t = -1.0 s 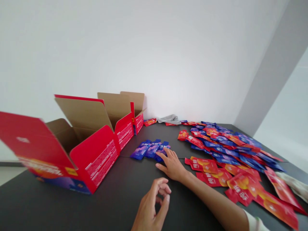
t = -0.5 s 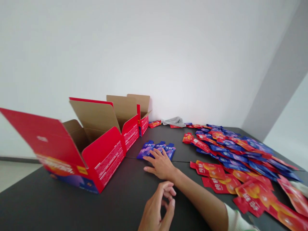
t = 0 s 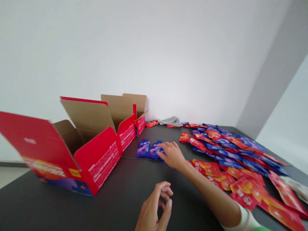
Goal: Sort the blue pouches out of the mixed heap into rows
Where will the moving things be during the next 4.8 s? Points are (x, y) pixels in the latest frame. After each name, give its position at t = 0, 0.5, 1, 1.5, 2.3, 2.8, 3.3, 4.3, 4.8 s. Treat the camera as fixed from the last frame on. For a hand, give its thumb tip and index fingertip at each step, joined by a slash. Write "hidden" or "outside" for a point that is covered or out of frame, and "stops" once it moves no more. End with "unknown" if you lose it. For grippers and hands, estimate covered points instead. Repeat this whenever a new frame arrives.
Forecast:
blue pouch: hidden hidden (203, 146) (169, 189) (165, 192) (164, 192) (177, 158) (173, 154) (175, 153)
red pouch: (197, 144) (197, 144) (209, 135) (177, 208) (216, 225) hidden hidden hidden hidden
left hand: (170, 199)/(171, 187) (171, 199)/(171, 187) (168, 189)/(168, 179) (170, 191)/(169, 176) (167, 184)/(163, 179) (164, 186)/(162, 182) (169, 191)/(168, 186) stops
right hand: (159, 152)/(159, 145) (196, 143)/(198, 144) (203, 138)/(207, 146) (178, 211)/(168, 206) (208, 208)/(208, 208) (170, 179)/(173, 188) (183, 151)/(186, 156) (179, 151)/(180, 158) (183, 145)/(183, 140)

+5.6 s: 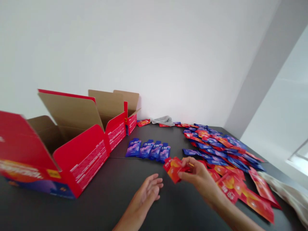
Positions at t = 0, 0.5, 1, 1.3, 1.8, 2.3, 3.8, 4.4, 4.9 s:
red pouch: (175, 169) (156, 202) (156, 202) (156, 203) (159, 208) stops
blue pouch: hidden (193, 152) (193, 152) (193, 152) (160, 205) (160, 213) (162, 199) (162, 201) (178, 172)
left hand: (157, 185)/(159, 177) (160, 191)/(158, 180) (160, 190)/(160, 185) (160, 190)/(155, 177) (156, 191)/(161, 191) (161, 197)/(159, 217) (158, 196)/(156, 212) (159, 200)/(162, 221) (159, 205)/(157, 224)
right hand: (178, 174)/(182, 167) (180, 199)/(172, 190) (194, 155)/(192, 148) (197, 152)/(193, 151) (168, 206)/(156, 218) (161, 205)/(169, 221) (165, 192)/(165, 215) (163, 216)/outside (179, 163)/(174, 175)

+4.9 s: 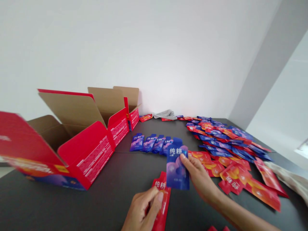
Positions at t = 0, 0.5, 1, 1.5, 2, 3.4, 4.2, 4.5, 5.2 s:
blue pouch: (178, 166) (178, 148) (175, 148) stops
blue pouch: hidden hidden hidden hidden (208, 146) (149, 176) (177, 163) (187, 150) (183, 151)
left hand: (162, 195)/(161, 212) (164, 193)/(168, 185) stops
right hand: (181, 155)/(177, 167) (179, 144)/(183, 150) (179, 142)/(184, 150) (202, 152)/(199, 148) (203, 140)/(203, 135) (163, 193)/(158, 198) (180, 145)/(180, 155) (186, 138)/(192, 145) (187, 145)/(191, 151)

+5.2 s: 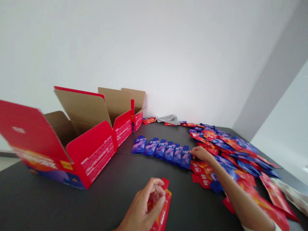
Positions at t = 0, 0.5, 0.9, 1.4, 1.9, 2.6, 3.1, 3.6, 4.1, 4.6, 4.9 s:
blue pouch: (228, 175) (228, 175) (243, 201) (252, 209) stops
blue pouch: hidden hidden hidden hidden (222, 151) (172, 225) (169, 205) (200, 159) (196, 161) stops
bunch of red pouches: (203, 173) (203, 173) (221, 192) (231, 199) stops
left hand: (165, 198)/(165, 189) (164, 197)/(165, 189) (164, 196)/(164, 188) (160, 188)/(159, 181) (160, 189)/(159, 182) (170, 225)/(174, 223) (164, 194)/(160, 213) (163, 195)/(164, 209) (166, 195)/(166, 189) (164, 195)/(164, 187) (164, 195)/(164, 186)
right hand: (190, 152)/(194, 158) (191, 157)/(195, 159) (223, 198)/(213, 185) (215, 159)/(213, 152) (221, 148)/(219, 150) (170, 222)/(172, 215) (176, 193)/(176, 204) (201, 150)/(203, 156) (194, 156)/(199, 156) (211, 147)/(212, 145) (213, 148)/(214, 141)

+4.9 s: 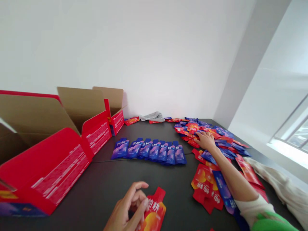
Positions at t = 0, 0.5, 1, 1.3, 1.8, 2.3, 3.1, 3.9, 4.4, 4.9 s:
blue pouch: hidden (203, 135) (204, 131) (141, 178) (133, 206) (131, 209) (108, 167) (115, 164) (110, 169) (110, 169)
left hand: (147, 200)/(147, 190) (146, 200)/(147, 190) (144, 194)/(146, 184) (134, 177)/(151, 180) (139, 185)/(133, 206) (134, 181)/(125, 207) (112, 167)/(106, 157) (117, 170)/(116, 155) (127, 181)/(131, 165) (126, 180)/(130, 165)
right hand: (196, 140)/(197, 133) (203, 140)/(204, 136) (207, 129)/(207, 130) (149, 192)/(152, 200) (138, 193)/(144, 185) (132, 207)/(134, 219) (147, 181)/(149, 189) (190, 147)/(192, 145) (206, 143)/(208, 141) (203, 135)/(205, 135)

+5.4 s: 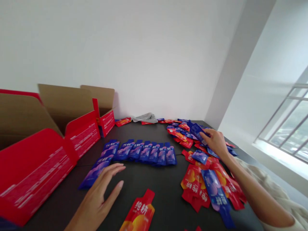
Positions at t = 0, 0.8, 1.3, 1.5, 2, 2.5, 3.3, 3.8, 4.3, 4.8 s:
blue pouch: (198, 132) (124, 221) (125, 219) (127, 202) (98, 183) (92, 182) (98, 170) stops
blue pouch: hidden hidden hidden hidden hidden hidden (203, 142) (192, 144) (119, 185) (114, 209)
left hand: (122, 183)/(123, 168) (139, 193)/(126, 217) (134, 193)/(132, 202) (128, 187)/(115, 209) (92, 156)/(87, 149) (95, 157)/(94, 150) (114, 171)/(113, 159) (121, 173)/(126, 165) (126, 180)/(120, 194) (125, 185)/(116, 205)
right hand: (201, 133)/(202, 137) (138, 190)/(143, 182) (141, 186)/(143, 206) (146, 171)/(151, 189) (123, 162)/(124, 174) (121, 161)/(123, 174) (195, 143)/(198, 138) (190, 143)/(192, 151) outside/(111, 230) (128, 178)/(136, 195)

